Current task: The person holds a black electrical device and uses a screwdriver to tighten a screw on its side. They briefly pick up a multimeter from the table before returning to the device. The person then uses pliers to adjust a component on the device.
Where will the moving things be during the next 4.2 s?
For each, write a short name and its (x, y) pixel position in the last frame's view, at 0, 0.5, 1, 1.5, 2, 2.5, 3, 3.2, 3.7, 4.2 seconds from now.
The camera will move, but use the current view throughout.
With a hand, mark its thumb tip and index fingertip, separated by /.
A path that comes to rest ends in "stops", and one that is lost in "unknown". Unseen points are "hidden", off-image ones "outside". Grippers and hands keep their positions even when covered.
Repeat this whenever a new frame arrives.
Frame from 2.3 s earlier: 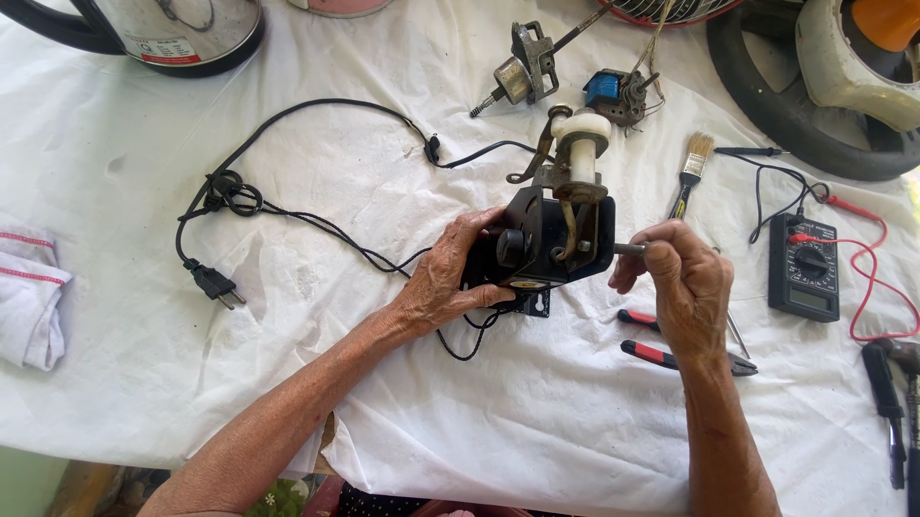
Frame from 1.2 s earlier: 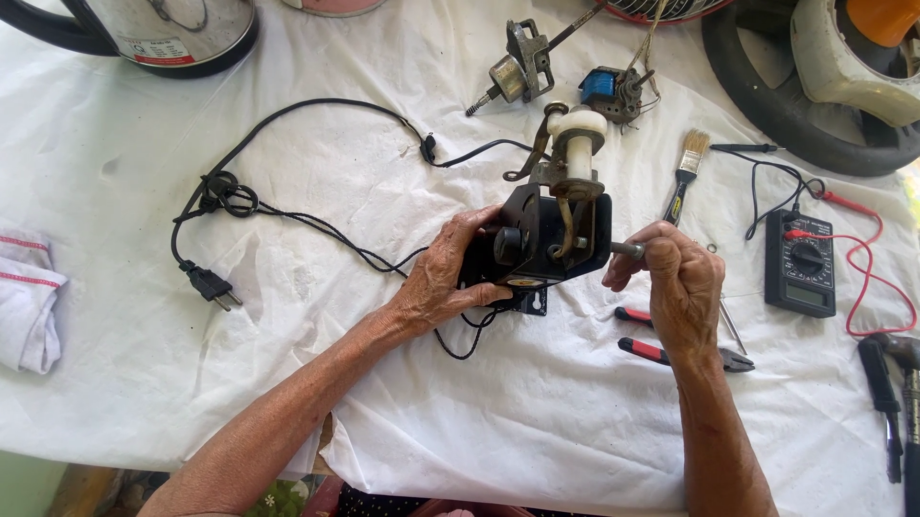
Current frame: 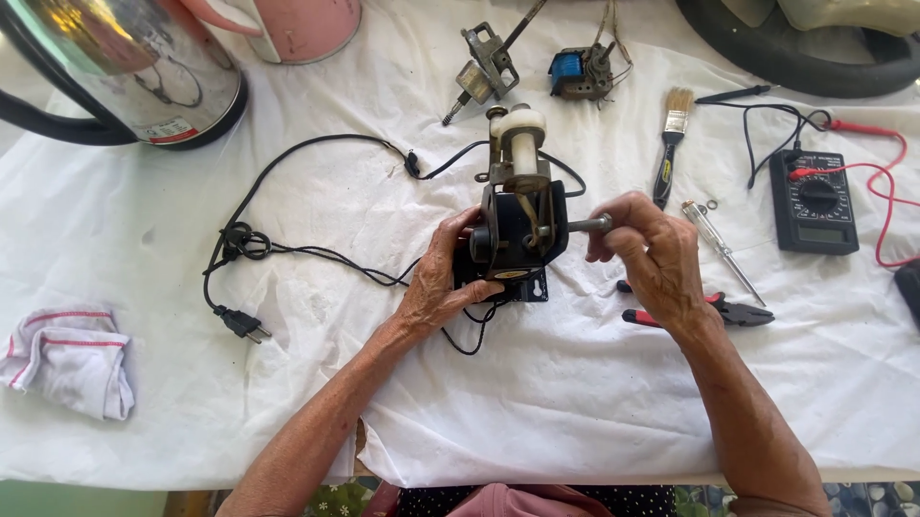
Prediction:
right hand: (604, 228)/(588, 227) (608, 219)/(587, 255) (596, 235)/(590, 242) (590, 233)/(595, 219) (603, 235)/(596, 213) (599, 236)/(584, 225) (602, 219)/(578, 236) (596, 238)/(601, 218) stops

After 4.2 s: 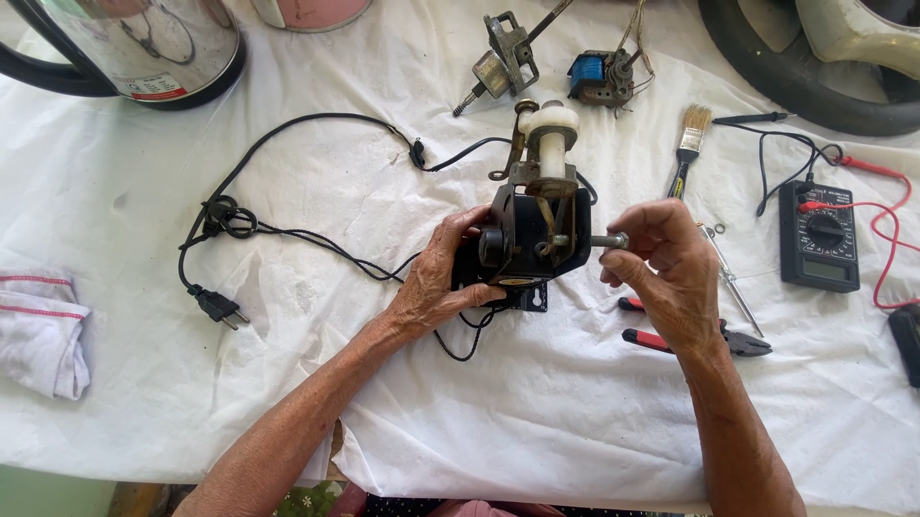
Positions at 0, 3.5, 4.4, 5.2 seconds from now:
black fan base with motor bracket and cord: (535, 231) (502, 251) (492, 217) (494, 211)
long metal bolt: (601, 241) hidden (575, 222) (575, 222)
left hand: (507, 294)/(487, 205) (503, 276)/(494, 227) (503, 285)/(477, 221) (499, 281)/(480, 210)
right hand: (607, 254)/(617, 228) (645, 382)/(639, 375) stops

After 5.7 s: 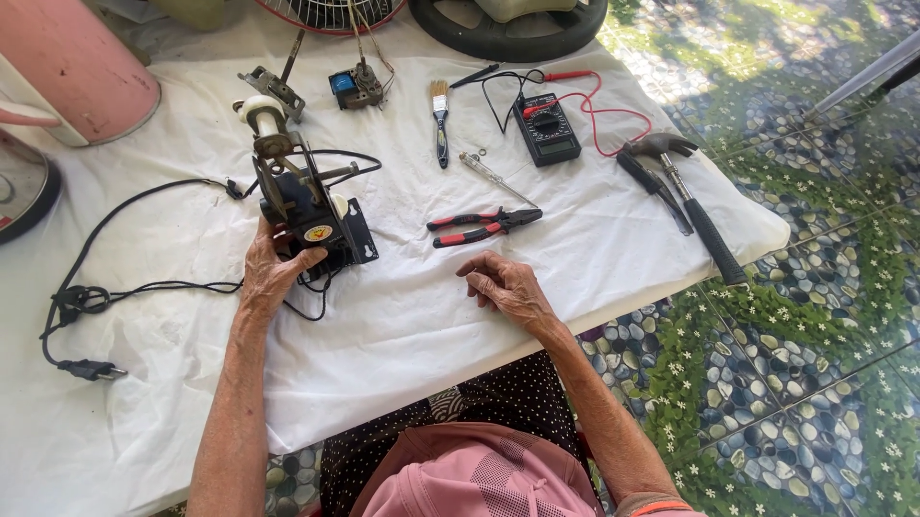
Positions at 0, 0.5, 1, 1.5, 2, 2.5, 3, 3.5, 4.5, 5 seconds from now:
left hand: (331, 248)/(295, 206) (337, 248)/(295, 205) (336, 248)/(287, 195) (339, 248)/(279, 186) (327, 245)/(277, 188) (337, 250)/(277, 189) (350, 247)/(270, 177) (356, 251)/(274, 183) (304, 253)/(253, 176) (264, 218)/(262, 201)
right hand: (469, 273)/(461, 272) (471, 272)/(461, 268) (366, 172)/(368, 155) (346, 164)/(349, 160) (345, 162)/(346, 159) (349, 167)/(349, 166) (353, 169)/(351, 165) (346, 180)/(348, 175) (350, 181)/(348, 178) (333, 212)/(338, 193)

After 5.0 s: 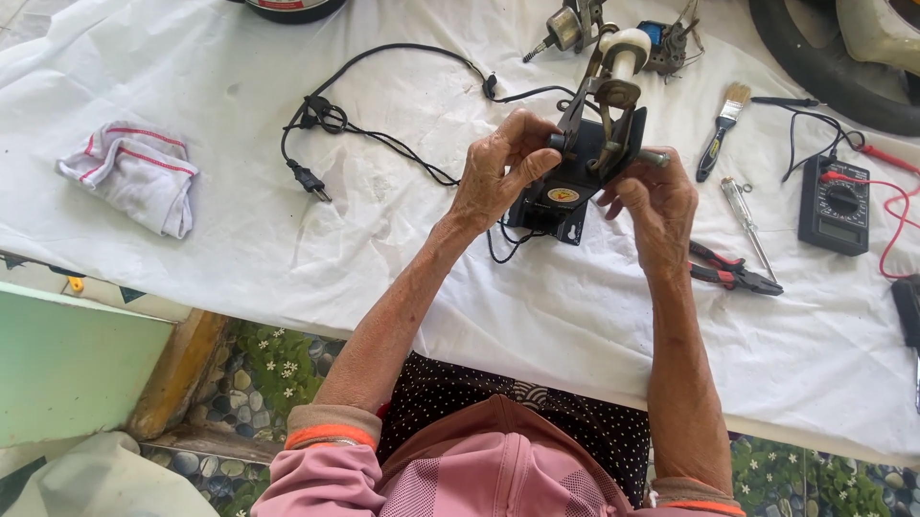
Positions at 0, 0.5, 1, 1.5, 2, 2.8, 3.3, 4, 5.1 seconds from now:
long metal bolt: (647, 157) (647, 157) (647, 157) (647, 157) (644, 154) (637, 155) (642, 157) (637, 154) (627, 159)
left hand: (560, 152)/(560, 132) (557, 156)/(556, 139) (548, 171)/(536, 149) (549, 175)/(551, 142) (599, 227)/(581, 93) (585, 213)/(565, 113) (585, 214)/(561, 113) (586, 214)/(565, 112) (589, 213)/(575, 108)
right hand: (620, 183)/(623, 163) (583, 187)/(630, 153) (582, 187)/(629, 159) (590, 187)/(628, 154) (655, 166)/(652, 154) (660, 150)/(643, 176) (669, 166)/(634, 175) (665, 159)/(642, 182) (653, 165)/(643, 154)

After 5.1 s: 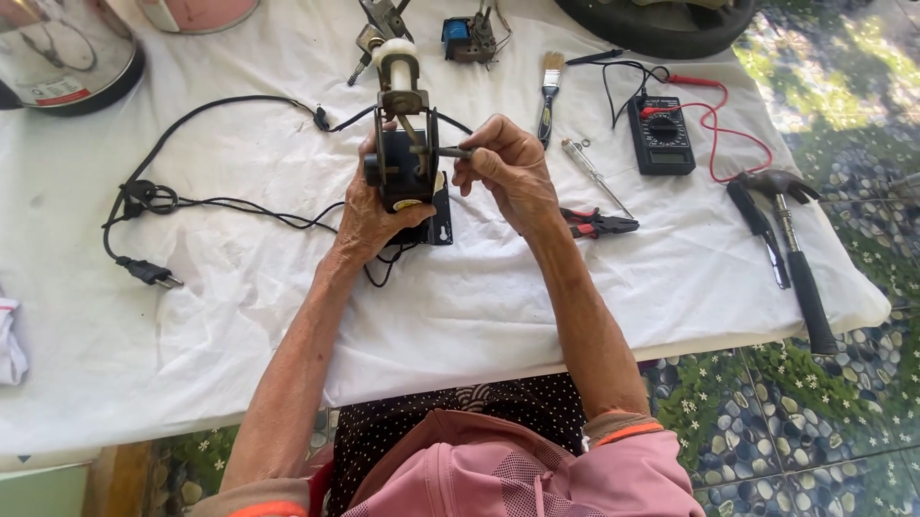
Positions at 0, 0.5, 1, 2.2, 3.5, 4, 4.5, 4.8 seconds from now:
right hand: (473, 151)/(465, 142) (475, 139)/(475, 123) (488, 128)/(467, 159) (485, 126)/(462, 157) (464, 150)/(470, 131) (480, 131)/(464, 146) (474, 127)/(470, 166) (463, 149)/(467, 133)

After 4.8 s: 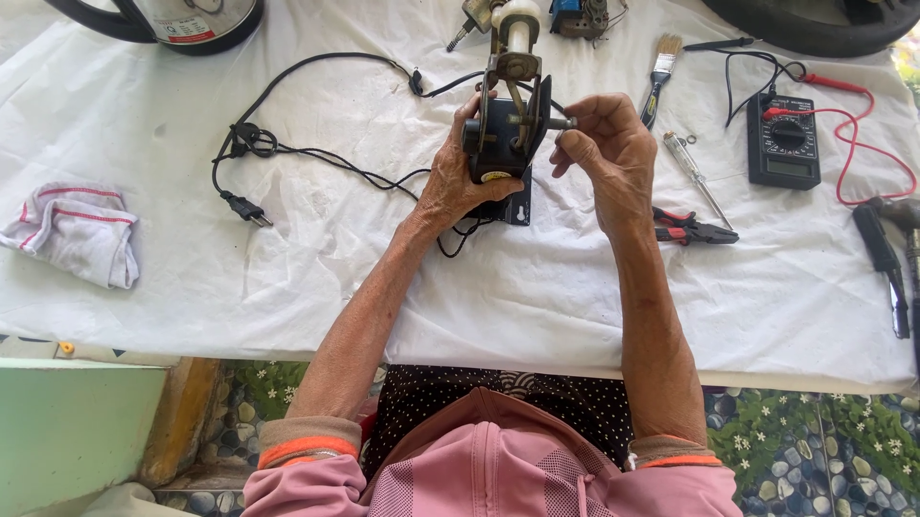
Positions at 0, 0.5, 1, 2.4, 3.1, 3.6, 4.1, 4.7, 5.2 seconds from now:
long metal bolt: (556, 124) (555, 125) (555, 125) (546, 156) stops
left hand: (522, 184)/(479, 92) (523, 184)/(481, 93) (523, 184)/(480, 93) (508, 210)/(509, 130) (541, 174)/(476, 95) (540, 175)/(476, 106) (542, 178)/(470, 117) (546, 185)/(467, 125) (535, 176)/(475, 124)
right hand: (565, 130)/(570, 114) (581, 107)/(563, 149) (579, 107)/(564, 134) (558, 168)/(559, 151) (560, 160)/(558, 146) (561, 157)/(559, 144) (546, 173)/(560, 141) (549, 171)/(558, 152) (553, 167)/(565, 153)

